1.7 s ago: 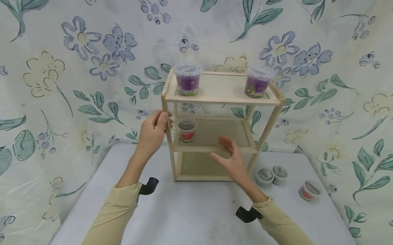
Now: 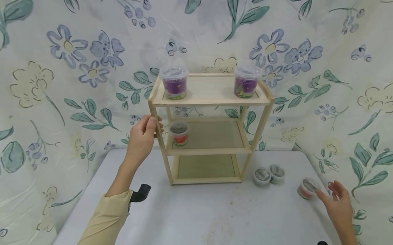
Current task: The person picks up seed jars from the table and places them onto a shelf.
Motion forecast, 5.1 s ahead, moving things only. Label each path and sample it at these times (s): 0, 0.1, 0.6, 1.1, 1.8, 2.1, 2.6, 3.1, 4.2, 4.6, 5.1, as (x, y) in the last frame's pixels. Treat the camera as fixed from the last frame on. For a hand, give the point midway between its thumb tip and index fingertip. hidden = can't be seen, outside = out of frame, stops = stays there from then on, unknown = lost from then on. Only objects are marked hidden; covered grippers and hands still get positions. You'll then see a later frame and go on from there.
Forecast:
clear seed jar with red label: (308, 188) (308, 188) (310, 189) (310, 188) (310, 189) (310, 188) (309, 189) (308, 190) (299, 176) (290, 172) (275, 168)
right hand: (315, 182) (313, 184) (303, 185) (299, 186) (299, 185) (299, 186) (299, 188) (300, 189) (290, 172) (280, 168) (266, 163)

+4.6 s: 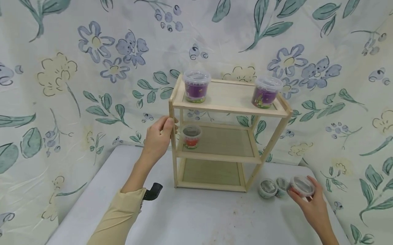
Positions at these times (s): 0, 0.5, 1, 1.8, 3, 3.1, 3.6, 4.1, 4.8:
clear seed jar with red label: (301, 187) (288, 181) (273, 172) (252, 147) (244, 139) stops
right hand: (288, 182) (275, 175) (259, 167) (240, 143) (234, 138) (234, 137) (233, 138) (234, 138) (238, 127)

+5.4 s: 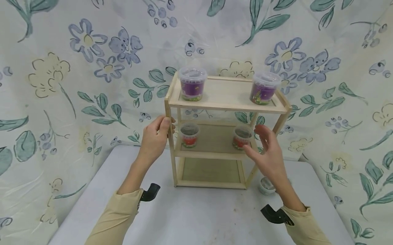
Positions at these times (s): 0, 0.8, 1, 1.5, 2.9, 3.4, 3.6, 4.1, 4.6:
clear seed jar with green label: (266, 186) (266, 186) (266, 186) (266, 186) (269, 182) (268, 183) (268, 184) (269, 190) (254, 193)
right hand: (241, 136) (262, 173) (263, 180) (263, 187) (258, 180) (258, 181) (258, 183) (258, 188) (244, 190)

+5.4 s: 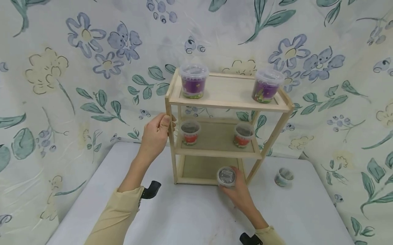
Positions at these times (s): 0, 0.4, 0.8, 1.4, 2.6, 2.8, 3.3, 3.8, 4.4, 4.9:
clear seed jar with green label: (226, 178) (208, 174) (194, 167) (190, 165) stops
right hand: (216, 175) (199, 172) (186, 165) (181, 164) (186, 169) (189, 173) (197, 181) (210, 184) (244, 191) (269, 188)

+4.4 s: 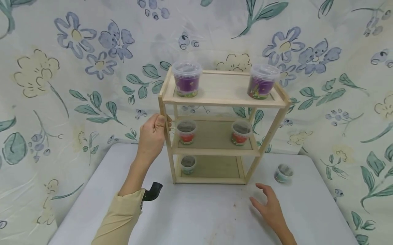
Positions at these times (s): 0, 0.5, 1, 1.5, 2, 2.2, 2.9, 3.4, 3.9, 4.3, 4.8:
clear seed jar with green label: (283, 174) (283, 174) (283, 174) (284, 173) (284, 173) (285, 173) (286, 178) (284, 185) (272, 190) (254, 188) (236, 177)
right hand: (243, 189) (269, 185) (278, 175) (274, 171) (272, 171) (272, 171) (273, 176) (271, 181) (259, 187) (241, 185) (225, 175)

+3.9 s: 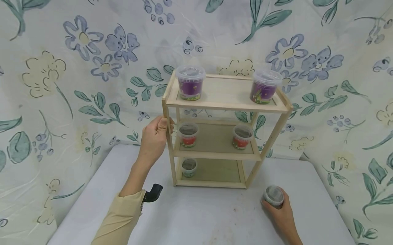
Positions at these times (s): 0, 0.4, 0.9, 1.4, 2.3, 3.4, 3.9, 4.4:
clear seed jar with green label: (273, 196) (255, 193) (237, 181) (229, 171) (231, 169) stops
right hand: (260, 192) (242, 189) (225, 179) (219, 169) (220, 167) (223, 167) (227, 172) unknown

